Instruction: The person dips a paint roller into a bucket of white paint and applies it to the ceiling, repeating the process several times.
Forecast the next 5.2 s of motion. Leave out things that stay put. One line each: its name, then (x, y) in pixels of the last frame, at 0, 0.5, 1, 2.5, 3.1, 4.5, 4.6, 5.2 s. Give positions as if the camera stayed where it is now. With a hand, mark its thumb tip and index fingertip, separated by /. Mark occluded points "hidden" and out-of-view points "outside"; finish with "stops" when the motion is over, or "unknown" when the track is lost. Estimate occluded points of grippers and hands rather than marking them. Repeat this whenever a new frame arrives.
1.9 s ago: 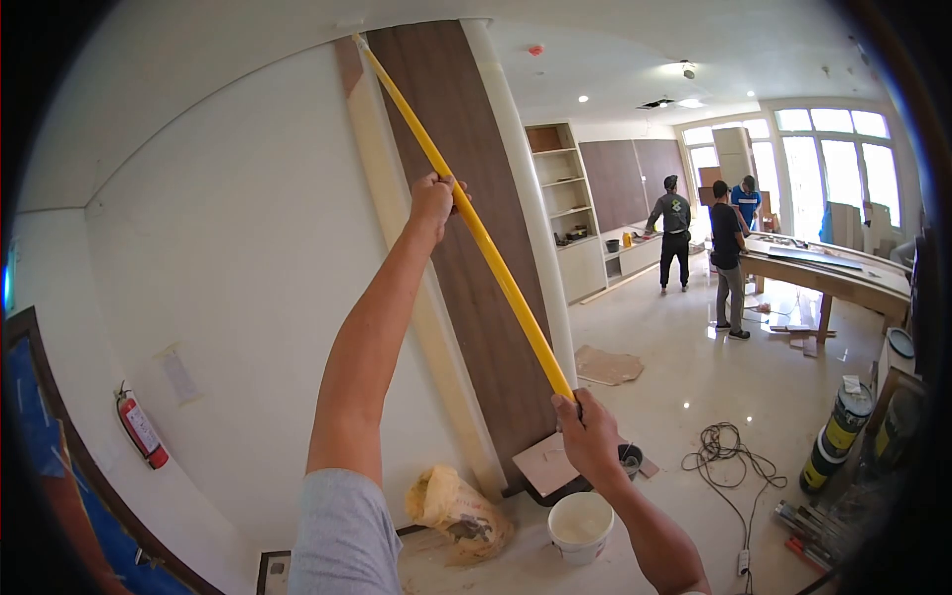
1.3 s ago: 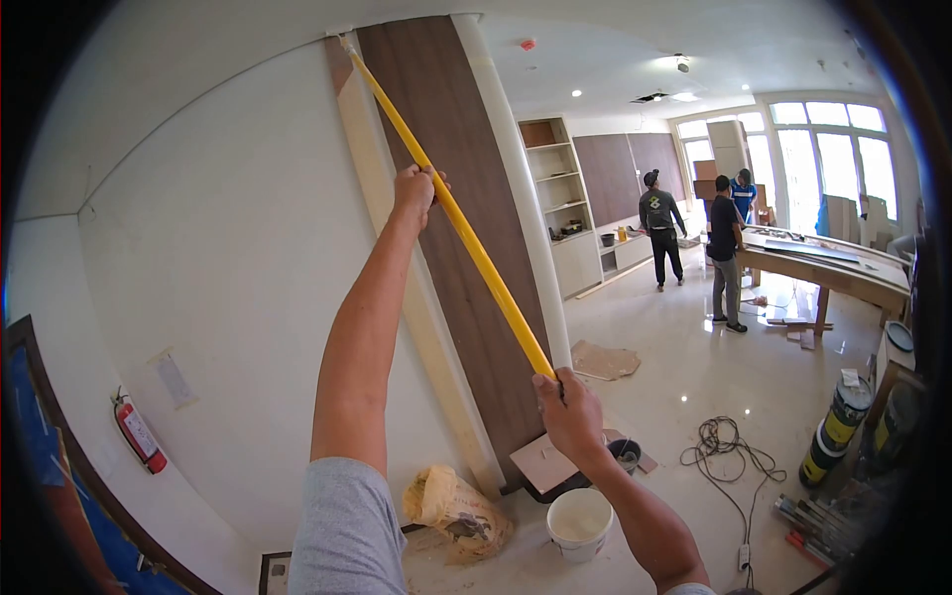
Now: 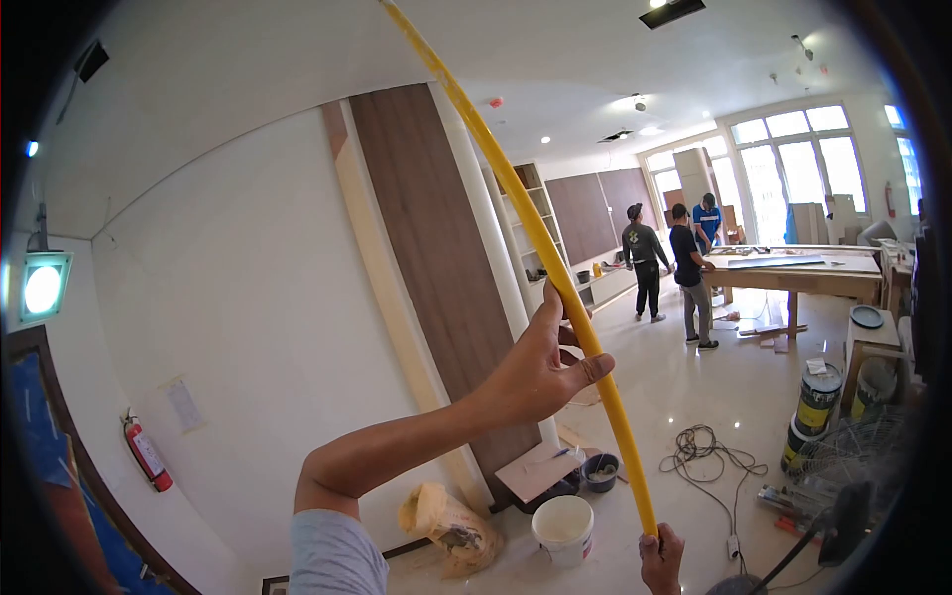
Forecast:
paint roller on yellow extension pole: (544, 245) (529, 240) (482, 233) (530, 216) (611, 211) (600, 215) (596, 217) (565, 225)
left hand: (610, 359)/(577, 289) (584, 305)/(559, 276) (505, 244)/(498, 243) (579, 272)/(551, 240) (689, 314)/(640, 244) (674, 314)/(630, 249) (667, 310)/(627, 249) (603, 266)/(585, 243)
right hand: (647, 535)/(650, 544) (637, 497)/(641, 505) (580, 409)/(586, 417) (640, 440)/(641, 450) (706, 481)/(702, 494) (698, 475)/(697, 487) (696, 473)/(695, 485) (672, 453)/(676, 464)

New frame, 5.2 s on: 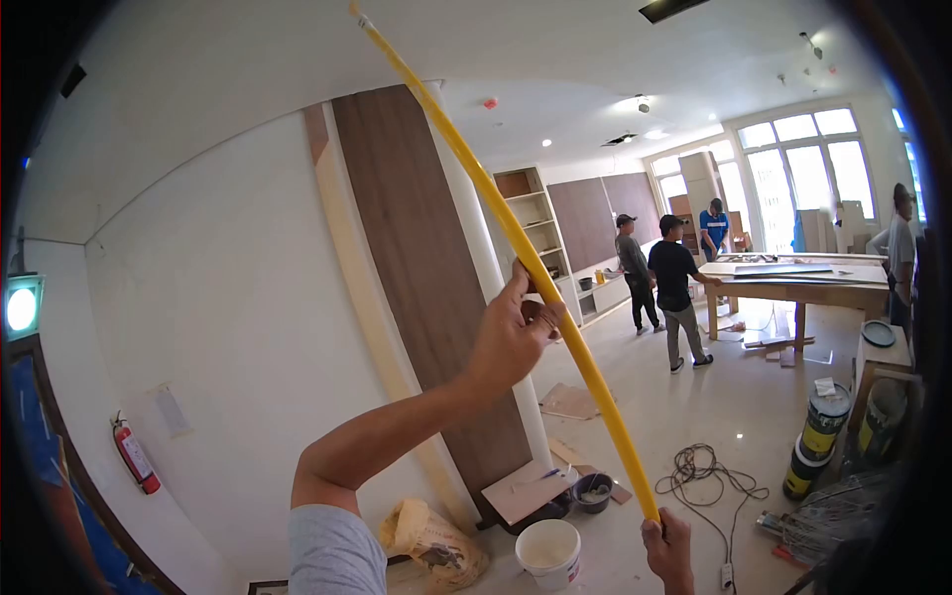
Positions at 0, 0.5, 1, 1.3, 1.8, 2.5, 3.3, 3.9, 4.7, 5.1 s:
paint roller on yellow extension pole: (521, 244) (457, 236) (425, 242) (417, 242) (431, 253) (507, 248) (490, 265) (428, 270) (372, 264) (374, 267)
left hand: (562, 303)/(542, 269) (474, 252)/(474, 247) (426, 230)/(430, 228) (417, 227)/(420, 225) (449, 261)/(446, 259) (599, 436)/(529, 308) (539, 394)/(508, 317) (460, 343)/(453, 307) (392, 276)/(395, 268) (393, 280)/(394, 271)
right hand: (646, 520)/(651, 531) (582, 455)/(592, 463) (515, 392)/(527, 400) (497, 379)/(510, 387) (546, 459)/(552, 465) (636, 580)/(633, 585) outside (572, 534)/(579, 542) (452, 407)/(463, 413) (453, 418)/(465, 425)

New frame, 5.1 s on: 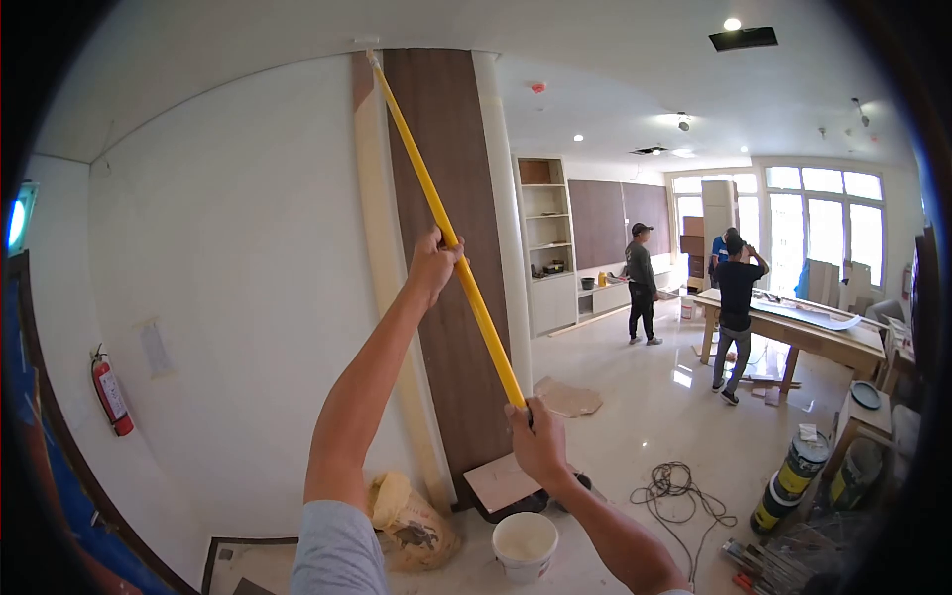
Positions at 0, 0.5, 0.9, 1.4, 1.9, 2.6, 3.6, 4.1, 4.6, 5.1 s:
paint roller on yellow extension pole: (445, 228) (485, 255) (548, 282) (598, 294) (554, 277) (474, 251) (407, 234) (421, 240) (528, 257) (624, 277)
left hand: (459, 246)/(460, 236) (534, 360)/(522, 325) (634, 500)/(605, 403) (674, 592)/(654, 454) (619, 472)/(623, 426) (492, 289)/(505, 294) (415, 239)/(423, 245) (443, 281)/(450, 287) (581, 484)/(566, 404) outside/(641, 497)
right hand: (511, 407)/(518, 415) (568, 537)/(574, 534) outside outside outside (561, 524)/(570, 522) (465, 402)/(474, 404) (502, 489)/(511, 488) outside outside

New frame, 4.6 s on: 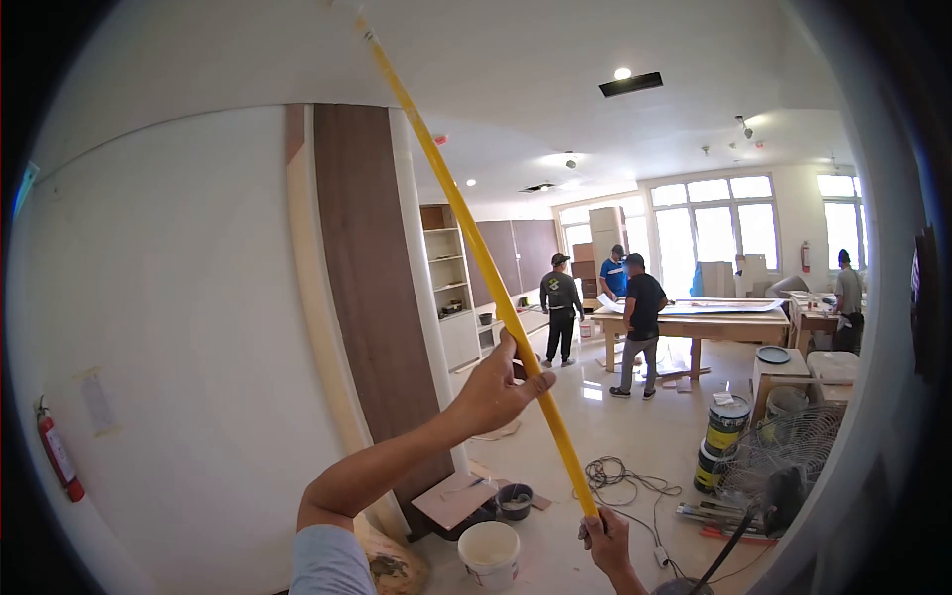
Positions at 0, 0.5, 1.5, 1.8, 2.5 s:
paint roller on yellow extension pole: (489, 272) (545, 275) (587, 255) (553, 253) (462, 257)
left hand: (551, 376)/(528, 345) (602, 415)/(585, 374) (594, 258)/(602, 262) (552, 242)/(560, 250) (446, 228)/(457, 235)
right hand: (589, 514)/(586, 524) (619, 539)/(614, 549) (656, 490)/(654, 505) (635, 461)/(636, 475) (541, 402)/(546, 412)

